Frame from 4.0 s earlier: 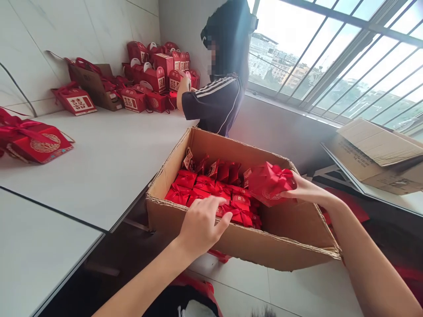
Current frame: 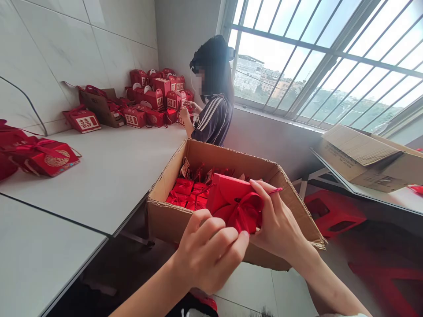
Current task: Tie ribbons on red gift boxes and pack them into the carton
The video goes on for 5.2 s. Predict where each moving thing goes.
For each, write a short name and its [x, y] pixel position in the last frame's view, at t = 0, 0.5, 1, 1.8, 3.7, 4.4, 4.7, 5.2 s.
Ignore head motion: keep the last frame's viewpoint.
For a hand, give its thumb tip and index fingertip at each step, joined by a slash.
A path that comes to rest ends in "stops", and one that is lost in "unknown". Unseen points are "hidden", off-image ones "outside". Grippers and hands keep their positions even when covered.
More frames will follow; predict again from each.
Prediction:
red gift box with red cord handles and gold lettering: [237, 205] [262, 195] [293, 192] [270, 194] hidden hidden hidden hidden
left hand: [236, 249]/[247, 240] [216, 190]/[215, 194] [223, 225]/[217, 223] [222, 224]/[217, 223] [98, 279]/[101, 267] unknown
right hand: [246, 214]/[251, 181] [282, 193]/[261, 189] [298, 192]/[265, 196] [279, 204]/[274, 189] [78, 186]/[90, 181] outside outside outside

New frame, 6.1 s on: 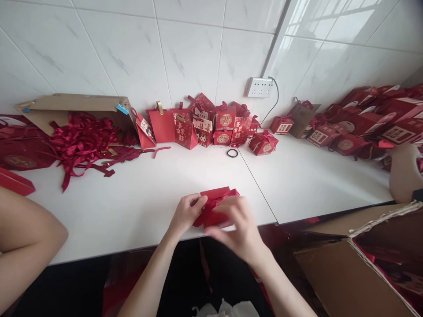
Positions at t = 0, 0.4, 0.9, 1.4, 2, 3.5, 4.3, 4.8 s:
red gift box with red cord handles and gold emblem: [215, 207] [219, 207] [223, 208] [222, 207] [219, 207] [272, 220] outside outside
left hand: [207, 196]/[197, 210] [206, 196]/[194, 208] [218, 197]/[219, 200] [219, 199]/[218, 202] [202, 188]/[199, 188] [280, 251]/[277, 255] [379, 277]/[387, 276] unknown
right hand: [211, 217]/[215, 207] [220, 224]/[212, 225] [236, 245]/[234, 253] [238, 202]/[243, 215] [260, 197]/[259, 208] [265, 236]/[309, 213] outside unknown

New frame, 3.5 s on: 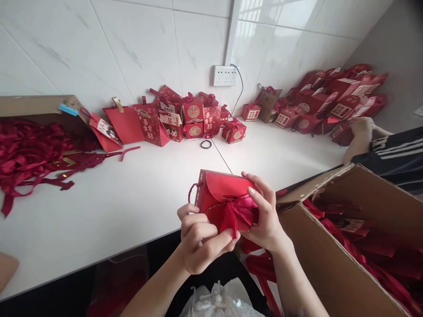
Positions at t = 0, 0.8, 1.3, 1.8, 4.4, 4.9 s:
red gift box with red cord handles and gold emblem: [228, 203] [397, 248] outside outside hidden hidden
left hand: [231, 228]/[229, 233] [321, 230]/[327, 227] unknown
right hand: [226, 218]/[248, 190] outside/[386, 243] outside outside unknown

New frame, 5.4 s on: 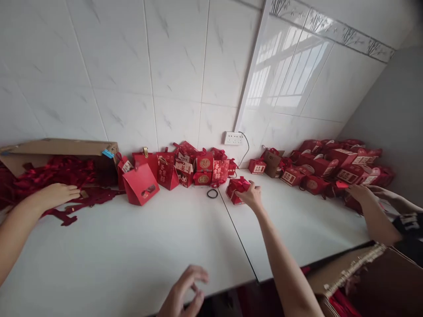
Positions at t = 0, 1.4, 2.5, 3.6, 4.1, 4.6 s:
red gift box with gold cord handles: [239, 190] [203, 273] [201, 276] [197, 278] [197, 274] [204, 281]
left hand: [204, 293]/[210, 287] [193, 286]/[201, 259] [198, 273]/[197, 274] [177, 266]/[166, 288] [176, 267]/[169, 288] [179, 266]/[170, 287]
right hand: [237, 193]/[249, 182] [216, 255]/[213, 267] outside [207, 260]/[217, 278] [211, 256]/[219, 276] [206, 271]/[217, 291]

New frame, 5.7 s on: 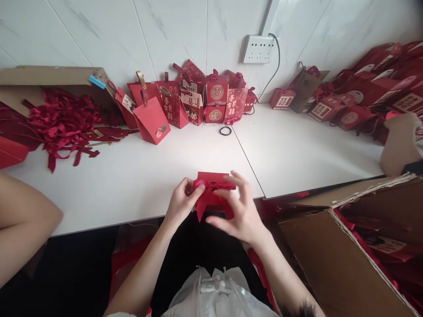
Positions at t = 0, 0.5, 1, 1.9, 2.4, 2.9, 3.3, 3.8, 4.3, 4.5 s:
red gift box with gold cord handles: [214, 190] [215, 192] [216, 191] [376, 248] outside outside outside outside outside outside
left hand: [204, 183]/[196, 191] [201, 183]/[194, 195] [215, 195]/[213, 200] [340, 221]/[332, 229] [346, 233]/[354, 224] unknown
right hand: [209, 214]/[216, 192] [203, 233]/[198, 234] [218, 208]/[231, 170] [345, 257]/outside outside unknown

